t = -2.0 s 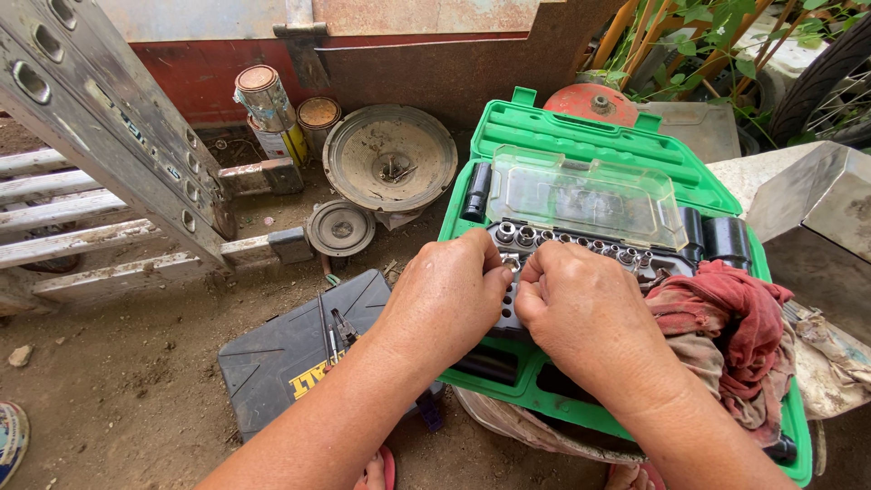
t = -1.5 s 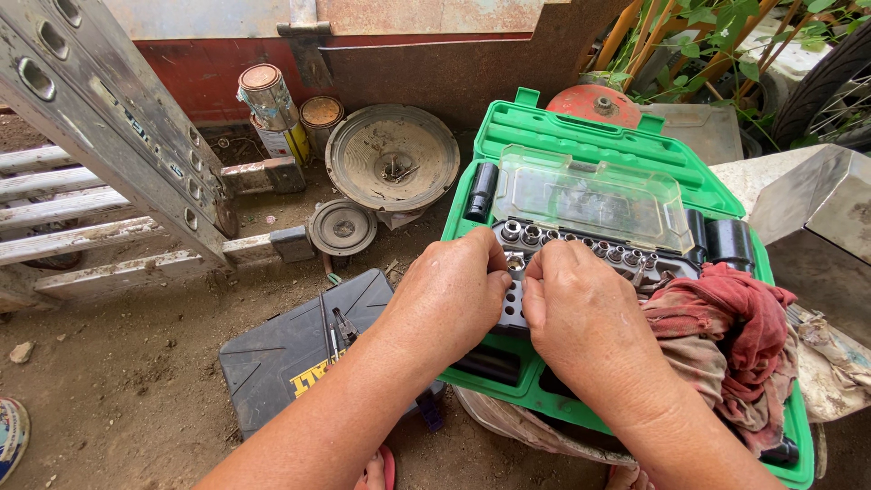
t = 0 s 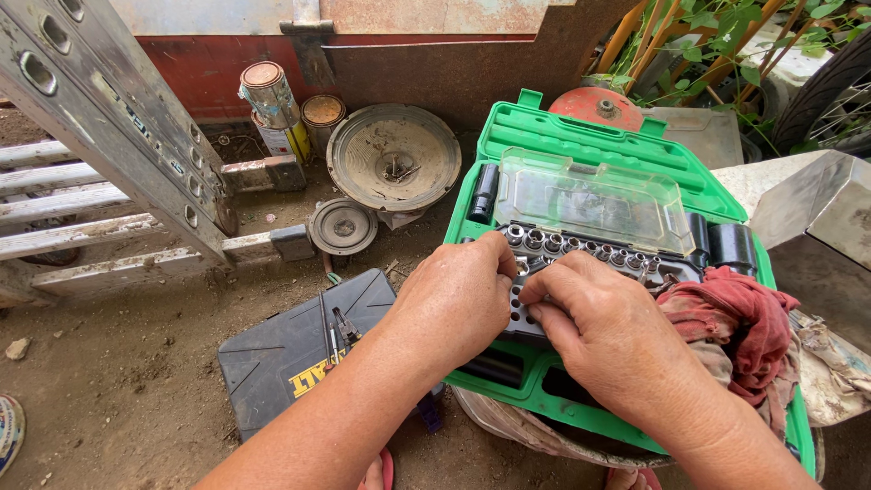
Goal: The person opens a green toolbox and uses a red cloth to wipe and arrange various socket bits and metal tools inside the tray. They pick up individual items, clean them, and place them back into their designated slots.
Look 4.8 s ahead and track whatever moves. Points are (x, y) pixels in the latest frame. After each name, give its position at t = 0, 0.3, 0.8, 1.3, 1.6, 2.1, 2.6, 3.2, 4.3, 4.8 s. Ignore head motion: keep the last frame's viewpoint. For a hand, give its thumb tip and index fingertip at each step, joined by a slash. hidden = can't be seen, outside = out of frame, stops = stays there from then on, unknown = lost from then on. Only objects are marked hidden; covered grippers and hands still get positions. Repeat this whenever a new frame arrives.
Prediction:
small metal bit: hidden hidden hidden hidden hidden hidden hidden (576, 265) (571, 252) (554, 288)
left hand: (506, 281)/(503, 274) (505, 282)/(503, 275) (507, 281)/(504, 274) (501, 284)/(503, 276) (503, 284)/(503, 276) (504, 283)/(503, 276) (506, 284)/(507, 277) (568, 291)/(577, 260) (567, 257)/(544, 267) (555, 233)/(533, 268)
right hand: (538, 311)/(534, 300) (534, 310)/(534, 299) (534, 323)/(536, 312) (535, 315)/(527, 297) (532, 311)/(529, 291) (534, 313)/(538, 301) (539, 316)/(541, 302) (598, 262)/(592, 249) (594, 258)/(580, 253) (565, 274)/(554, 266)

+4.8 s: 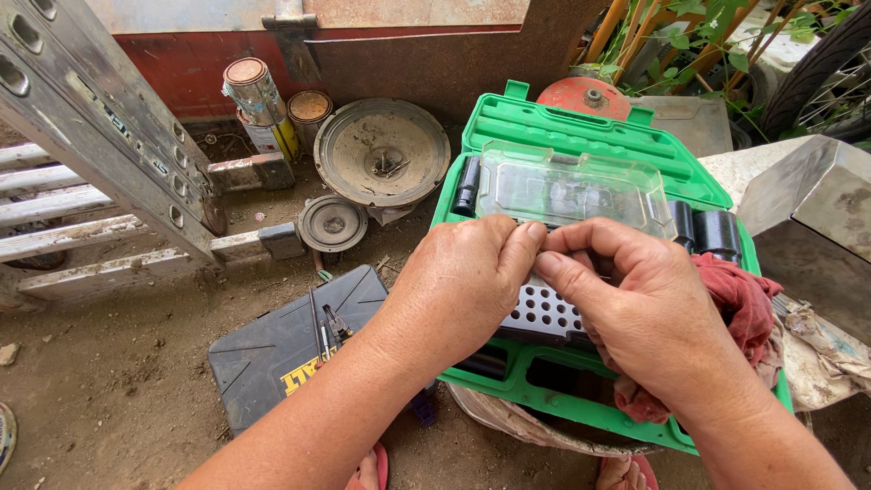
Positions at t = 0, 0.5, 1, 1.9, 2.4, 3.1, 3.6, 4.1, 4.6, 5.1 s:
red cloth: (724, 313) (723, 309) (726, 313) (711, 314) (712, 310) (715, 313) (714, 312) (718, 307) (710, 324) (706, 323)
small metal bit: (538, 281) (524, 313) (521, 308) hidden hidden hidden hidden hidden (555, 254) (543, 276)
left hand: (536, 226)/(516, 261) (501, 236)/(474, 255) (496, 276)/(483, 269) (488, 275)/(482, 268) (498, 275)/(483, 273) (499, 274)/(483, 273) (500, 271)/(487, 273) (500, 268)/(486, 269) (546, 272)/(552, 238) (565, 251)/(540, 243)
right hand: (547, 266)/(537, 259) (542, 316)/(549, 316) (535, 315)/(538, 297) (504, 311)/(513, 297) (525, 330)/(508, 319) (515, 322)/(508, 311) (518, 322)/(513, 316) (530, 313)/(526, 300) (581, 246)/(564, 253) (587, 249)/(564, 262)

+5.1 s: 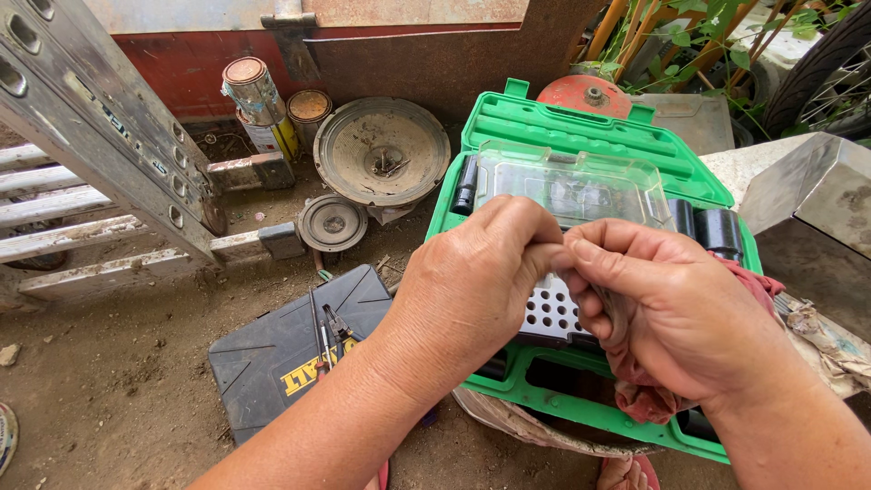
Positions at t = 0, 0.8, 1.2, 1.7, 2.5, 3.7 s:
red cloth: (708, 324) (730, 311) (721, 311) stops
small metal bit: (544, 277) (526, 309) hidden hidden hidden hidden
left hand: (566, 252)/(540, 244) (508, 247)/(481, 260) (505, 253)/(481, 260) (505, 256)/(483, 261) stops
right hand: (588, 249)/(565, 263) (538, 306)/(541, 295) (524, 314)/(527, 302) (509, 318)/(518, 303) (511, 324)/(515, 312) (544, 354)/(498, 336)

